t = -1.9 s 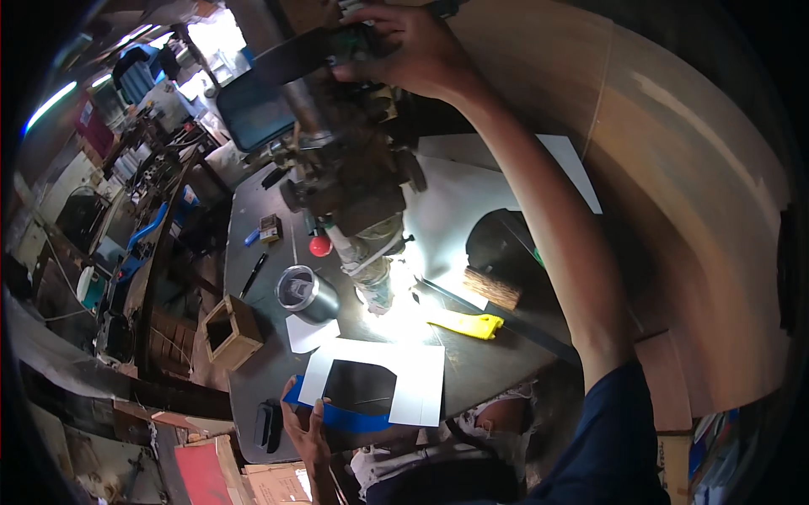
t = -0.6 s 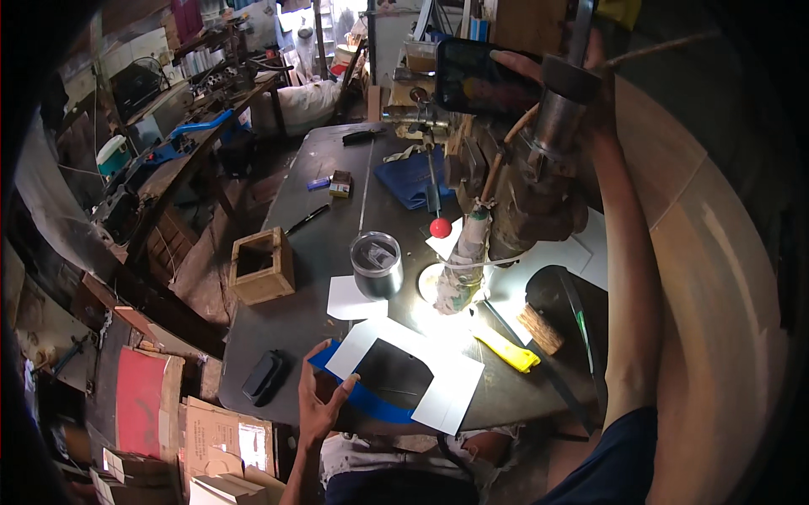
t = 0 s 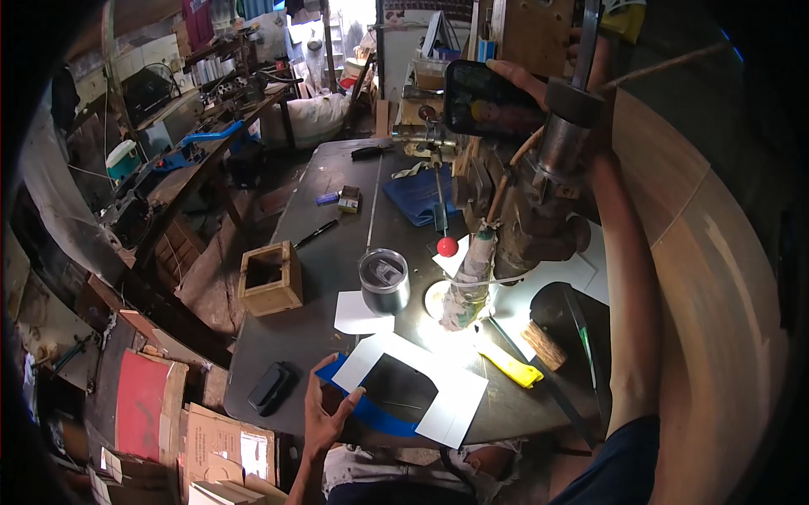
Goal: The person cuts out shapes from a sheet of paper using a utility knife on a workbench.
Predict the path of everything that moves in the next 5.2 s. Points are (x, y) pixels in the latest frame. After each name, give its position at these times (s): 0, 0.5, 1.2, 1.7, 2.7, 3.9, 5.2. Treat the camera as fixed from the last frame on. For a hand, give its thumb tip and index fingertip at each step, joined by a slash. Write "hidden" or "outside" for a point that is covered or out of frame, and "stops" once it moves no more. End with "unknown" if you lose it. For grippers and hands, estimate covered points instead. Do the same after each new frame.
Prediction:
white paper cutout template with blue backing: (417, 359) (418, 358) (415, 358) (421, 357) (417, 357) (372, 352) (418, 360)
right hand: (504, 68)/(579, 28) (498, 71)/(567, 29) (642, 101)/(653, 101) (404, 179)/(447, 124) (386, 225)/(405, 176) (386, 391)/(411, 359) outside

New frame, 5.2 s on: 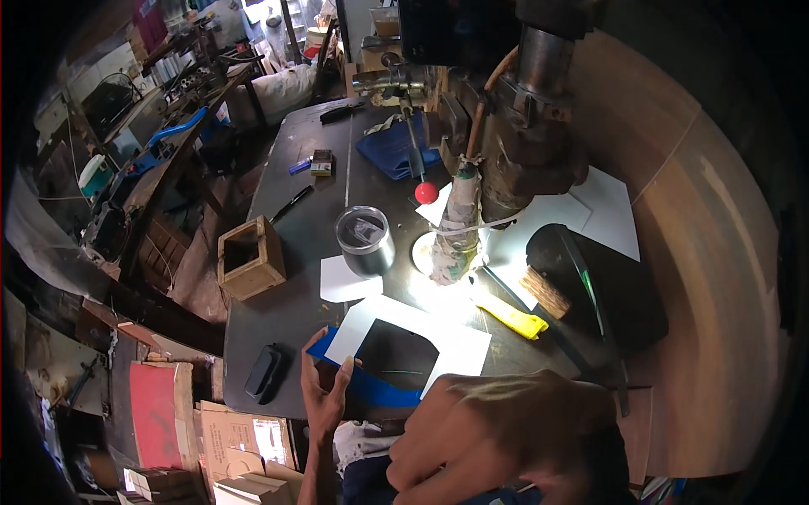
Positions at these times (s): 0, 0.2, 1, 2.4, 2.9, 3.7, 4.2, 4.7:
right hand: outside outside (596, 51)/(591, 45) (579, 32)/(576, 18) (550, 51)/(569, 25) (643, 64)/(603, 33) (594, 55)/(566, 14) (626, 59)/(585, 25)

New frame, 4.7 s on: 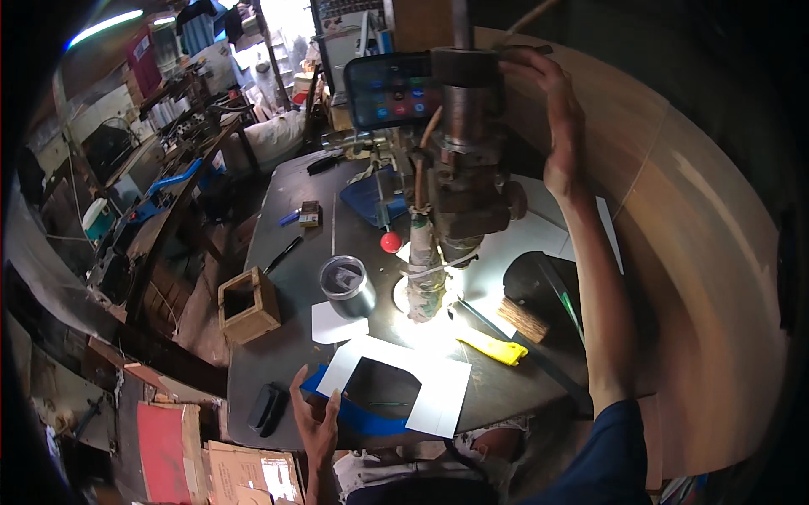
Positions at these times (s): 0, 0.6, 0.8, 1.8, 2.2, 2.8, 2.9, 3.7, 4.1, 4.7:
left hand: (336, 390)/(308, 365) (337, 391)/(305, 368) (333, 391)/(302, 368) (334, 394)/(307, 371) (333, 394)/(312, 373) (343, 393)/(311, 369) (343, 393)/(312, 368) (347, 392)/(322, 373) stops
right hand: (554, 85)/(517, 59) (308, 189)/(347, 117) (317, 150)/(374, 90) (374, 439)/(364, 423) (360, 348)/(358, 323) (386, 338)/(386, 320) (383, 306)/(380, 278) (367, 178)/(368, 86) (382, 194)/(388, 113) (478, 160)/(504, 130)

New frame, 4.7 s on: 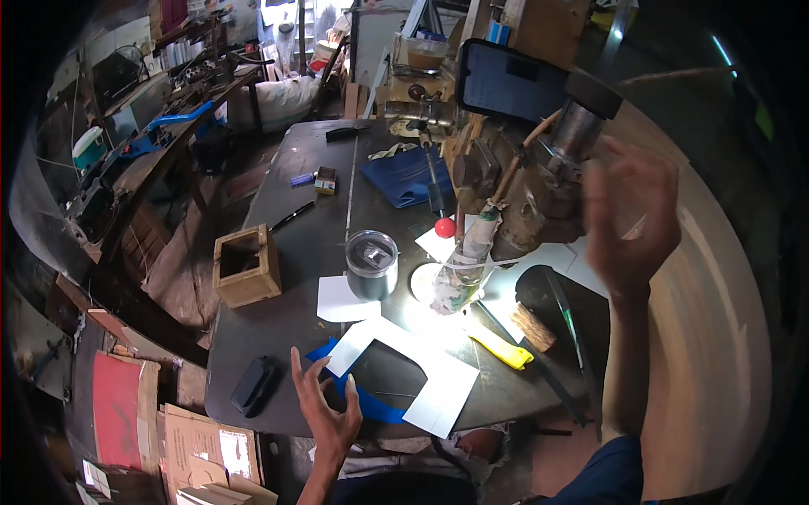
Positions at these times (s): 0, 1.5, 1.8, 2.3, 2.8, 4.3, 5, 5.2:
black steel tumbler with clear lid: (372, 264) (372, 264) (372, 264) (372, 264) (374, 258) (392, 402) (382, 395) (396, 398)
white paper cutout template with blue backing: (407, 343) (407, 343) (407, 343) (401, 354) (383, 374) (384, 362) stops
left hand: (347, 378)/(328, 354) (334, 378)/(315, 354) (340, 377)/(319, 354) (337, 396)/(314, 381) (332, 431)/(309, 419) (347, 432)/(332, 407) (343, 427)/(340, 403) (344, 428)/(340, 405)
right hand: (573, 175)/(605, 159) (564, 79)/(564, 67) (621, 107)/(617, 101) (487, 337)/(482, 329) (350, 283)/(393, 232) (403, 432)/(383, 372) (392, 425)/(394, 359) (452, 368)/(470, 336)

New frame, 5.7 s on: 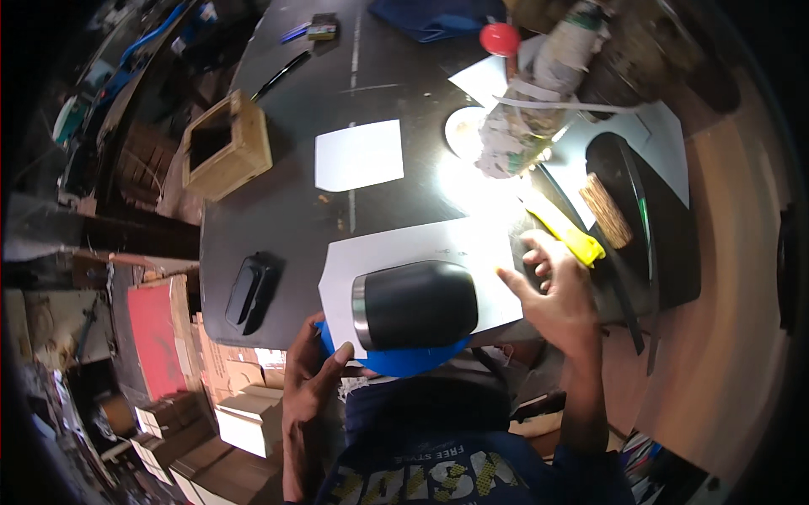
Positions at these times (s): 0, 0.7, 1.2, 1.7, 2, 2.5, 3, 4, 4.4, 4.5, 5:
black steel tumbler with clear lid: (415, 306) (400, 316) (395, 324) (402, 318) (397, 318) (399, 319) (408, 325) (430, 332) (439, 329) (440, 322) (435, 311)
white paper cutout template with blue backing: (423, 244) (438, 251) (437, 255) (443, 249) (439, 249) (436, 254) (438, 260) (439, 281) (453, 270) (451, 260) (441, 245)
left hand: (349, 344)/(339, 308) (343, 352)/(328, 316) (345, 357)/(333, 310) (332, 334)/(330, 297) (338, 343)/(335, 302) (346, 343)/(338, 300) (353, 350)/(334, 297) (351, 320)/(351, 332) (357, 317)/(363, 328) (354, 309)/(363, 320) (351, 303)/(358, 308)
right hand: (500, 276)/(527, 241) (480, 281)/(523, 257) (480, 295)/(478, 272) (476, 340)/(469, 280) (465, 334)/(471, 287) (468, 336)/(469, 284) (474, 343)/(472, 297) (504, 322)/(494, 302) (516, 317)/(520, 291) (523, 308)/(528, 284) (515, 299)/(513, 277)

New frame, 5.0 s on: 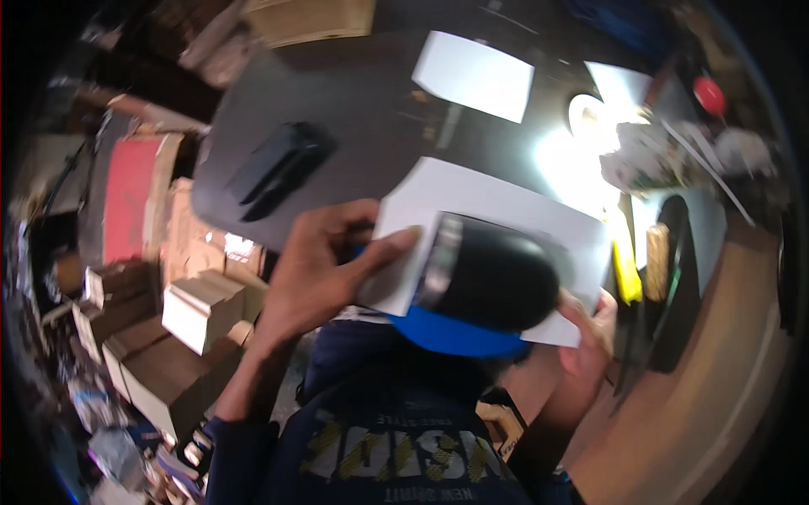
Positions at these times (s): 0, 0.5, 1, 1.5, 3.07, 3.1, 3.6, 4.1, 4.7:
black steel tumbler with clear lid: (487, 274) (467, 273) (465, 276) (455, 300) (501, 271) (504, 271) (511, 282) (598, 171) (550, 78)
white paper cutout template with blue backing: (499, 203) (509, 207) (505, 207) (492, 242) (503, 170) (510, 168) (523, 169) (493, 170) (508, 178)
left hand: (409, 227)/(404, 234) (389, 228)/(382, 218) (386, 233)/(381, 221) (372, 272)/(370, 244) (422, 231)/(401, 183) (416, 225)/(399, 179) (422, 231)/(428, 210) (401, 187)/(362, 145) (423, 222)/(417, 146)
right hand: (557, 296)/(557, 271) (545, 293)/(541, 270) (540, 293)/(537, 272) (531, 319)/(529, 299) (480, 311)/(537, 219) (478, 312)/(545, 217) (476, 317)/(558, 227) (550, 238)/(613, 148) (519, 136)/(588, 96)

